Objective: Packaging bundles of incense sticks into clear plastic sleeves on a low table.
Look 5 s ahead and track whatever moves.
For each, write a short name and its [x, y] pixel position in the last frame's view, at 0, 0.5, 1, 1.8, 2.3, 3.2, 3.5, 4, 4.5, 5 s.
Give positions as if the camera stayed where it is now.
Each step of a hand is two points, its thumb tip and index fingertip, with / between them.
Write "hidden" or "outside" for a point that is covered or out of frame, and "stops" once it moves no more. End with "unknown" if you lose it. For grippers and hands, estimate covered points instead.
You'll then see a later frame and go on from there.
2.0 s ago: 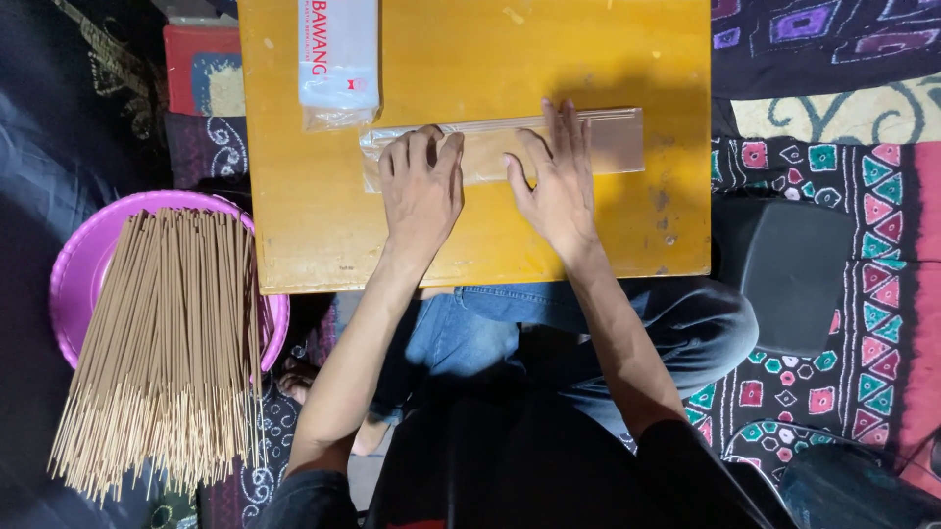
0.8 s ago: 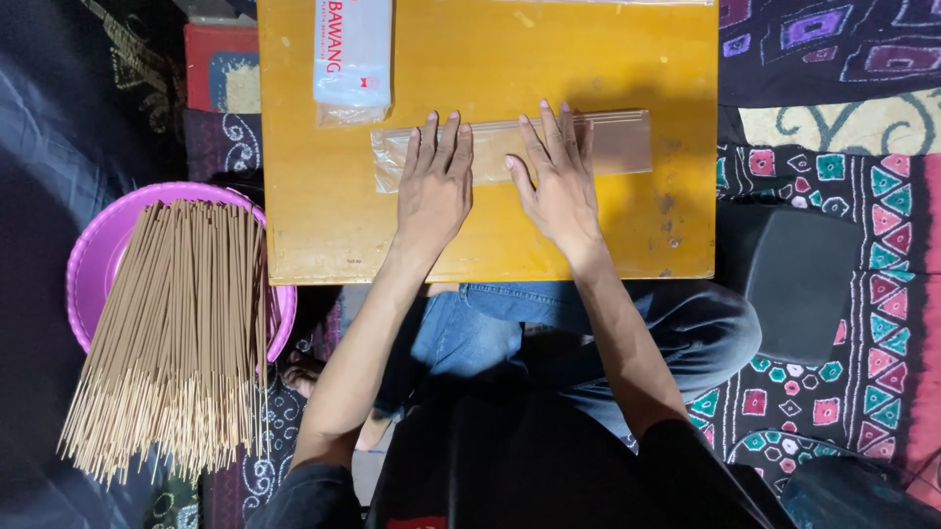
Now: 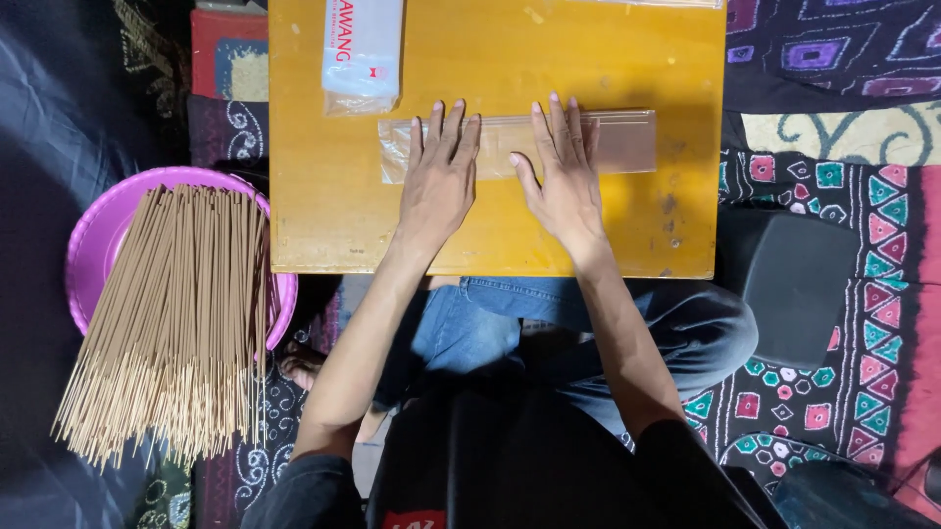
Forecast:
left hand: [473, 157]/[472, 116] [486, 151]/[483, 142] [481, 151]/[480, 134] [490, 155]/[473, 159] [472, 179]/[458, 152] [426, 194]/[429, 182] [393, 221]/[399, 216] [330, 237]/[327, 237] [231, 281]/[202, 271] [189, 332]/[207, 344]
right hand: [515, 158]/[537, 107] [509, 157]/[518, 141] [507, 156]/[516, 132] [518, 160]/[516, 154] [488, 175]/[491, 158] [438, 215]/[435, 201] [416, 223]/[412, 217] [360, 221]/[354, 204] [265, 259]/[246, 231] [209, 306]/[205, 289]

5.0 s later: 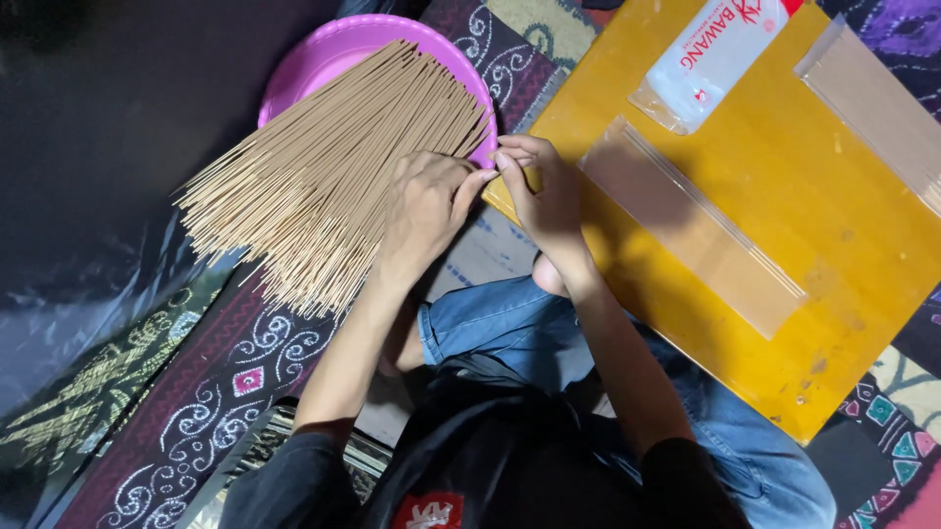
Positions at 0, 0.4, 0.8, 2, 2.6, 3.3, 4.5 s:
clear plastic sleeve with a few incense sticks: [694, 228] [694, 228] [694, 228] [694, 228] [694, 228] [694, 228] [687, 197]
single incense stick: hidden hidden hidden [444, 144] [834, 289] outside outside
left hand: [489, 172]/[473, 188] [430, 171]/[412, 177] [357, 205]/[347, 196] [400, 170]/[402, 155] [702, 224]/[721, 211] [868, 291]/[875, 274] [888, 282]/[888, 266]
right hand: [498, 161]/[502, 144] [448, 165]/[440, 153] [386, 164]/[372, 164] [445, 151]/[438, 147] [800, 285]/[804, 292] outside outside

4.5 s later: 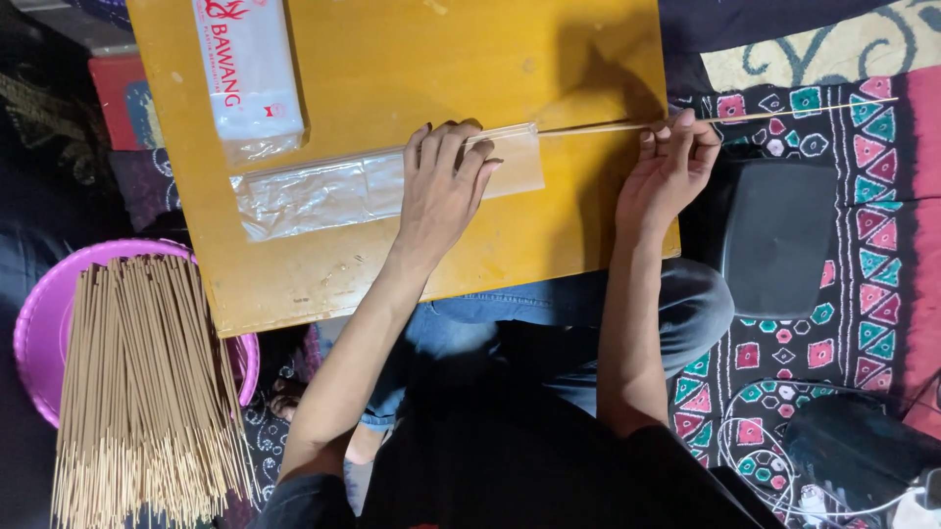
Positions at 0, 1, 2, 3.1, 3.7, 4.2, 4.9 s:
clear plastic sleeve with a few incense sticks: [390, 182] [391, 182] [402, 190] [414, 180] stops
single incense stick: [709, 121] [694, 120] [571, 148] [499, 148] [436, 162] [427, 164] [420, 163]
left hand: [500, 159]/[489, 144] [494, 154]/[483, 150] [501, 188]/[498, 185] stops
right hand: [694, 116]/[691, 128] [664, 118]/[665, 126] [561, 153]/[568, 144] [607, 136]/[635, 121] [599, 133]/[586, 131] [587, 140]/[584, 125] [579, 158]/[590, 137]

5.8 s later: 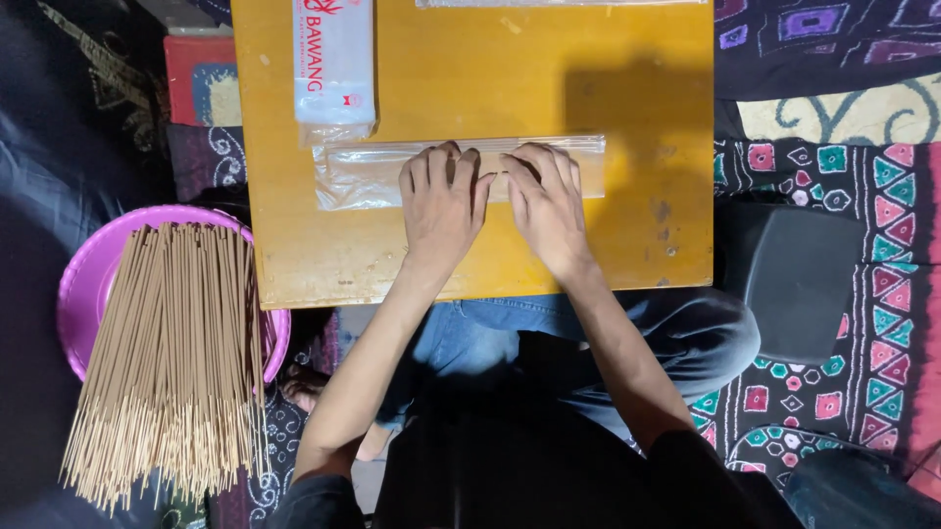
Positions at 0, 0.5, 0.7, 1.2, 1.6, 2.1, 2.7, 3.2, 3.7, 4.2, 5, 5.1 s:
clear plastic sleeve with a few incense sticks: [460, 172] [480, 173] stops
left hand: [494, 170]/[473, 152] [485, 175]/[466, 154] [484, 174]/[460, 154] [484, 180]/[446, 153] [434, 177]/[414, 159] [503, 187]/[485, 139] [502, 185]/[487, 138] [501, 187]/[487, 139] [497, 189]/[486, 141] [498, 187]/[486, 140] [501, 190]/[478, 158] [499, 193]/[480, 159]
right hand: [508, 174]/[502, 161] [496, 175]/[483, 168] [502, 172]/[489, 163] [502, 174]/[510, 162] [505, 175]/[517, 159] [509, 179]/[522, 159] [588, 161]/[642, 125] [574, 162]/[626, 123] [508, 191]/[513, 157] [503, 185]/[505, 156] [499, 190]/[497, 164] [494, 194]/[492, 171]

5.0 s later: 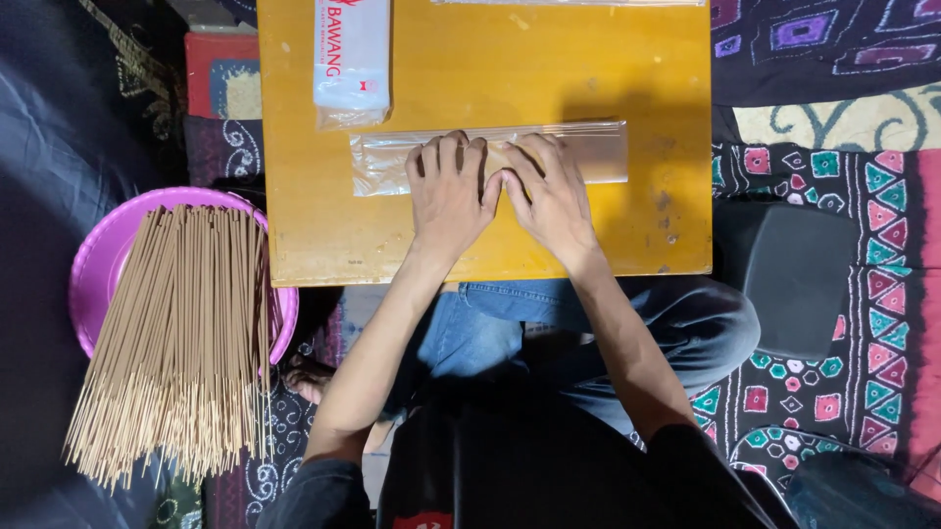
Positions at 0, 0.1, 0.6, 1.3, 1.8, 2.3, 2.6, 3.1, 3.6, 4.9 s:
left hand: [504, 174]/[482, 141] [501, 177]/[483, 142] [506, 173]/[481, 142] [423, 163]/[389, 152] [487, 182]/[466, 138] [484, 181]/[464, 138] [483, 180]/[463, 138] [481, 180]/[463, 138] [483, 182]/[477, 140] [479, 172]/[454, 144]
right hand: [502, 172]/[501, 146] [497, 176]/[496, 152] [520, 160]/[519, 146] [510, 166]/[511, 148] [508, 168]/[510, 130] [503, 172]/[504, 132] [488, 189]/[484, 146] [516, 165]/[513, 145] [504, 172]/[503, 145] [515, 158]/[523, 143]

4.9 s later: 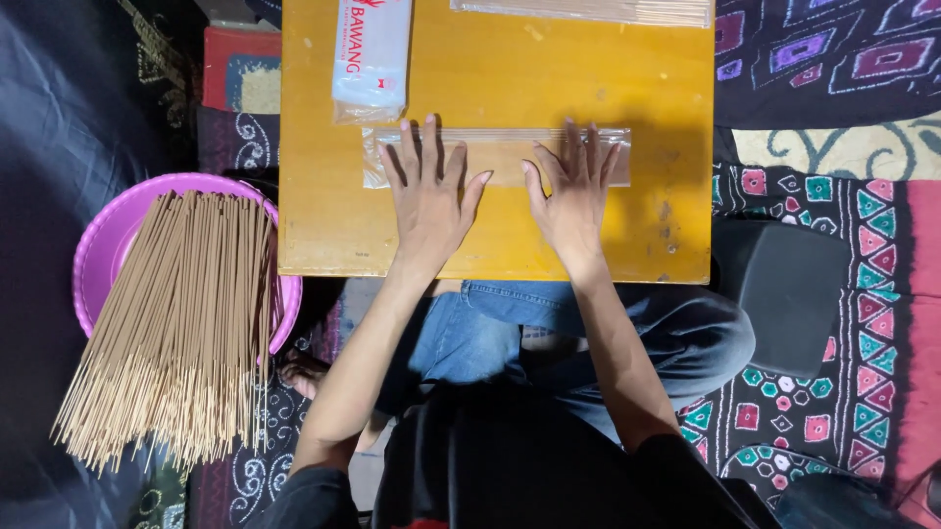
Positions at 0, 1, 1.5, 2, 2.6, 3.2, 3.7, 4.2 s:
clear plastic sleeve with a few incense sticks: [497, 157] [497, 185] [496, 183] [498, 184] [512, 188] stops
left hand: [488, 174]/[465, 146] [418, 195]/[397, 177] [454, 190]/[448, 174] [452, 189]/[428, 172] [457, 198]/[437, 161] [405, 225]/[393, 233] [329, 257]/[324, 240] [283, 280]/[282, 262]
right hand: [524, 162]/[531, 148] [533, 191]/[536, 180] [484, 193]/[483, 174] [495, 188]/[495, 174] [481, 203]/[492, 167] [414, 225]/[449, 241] [327, 250]/[350, 259] [306, 268]/[307, 266]

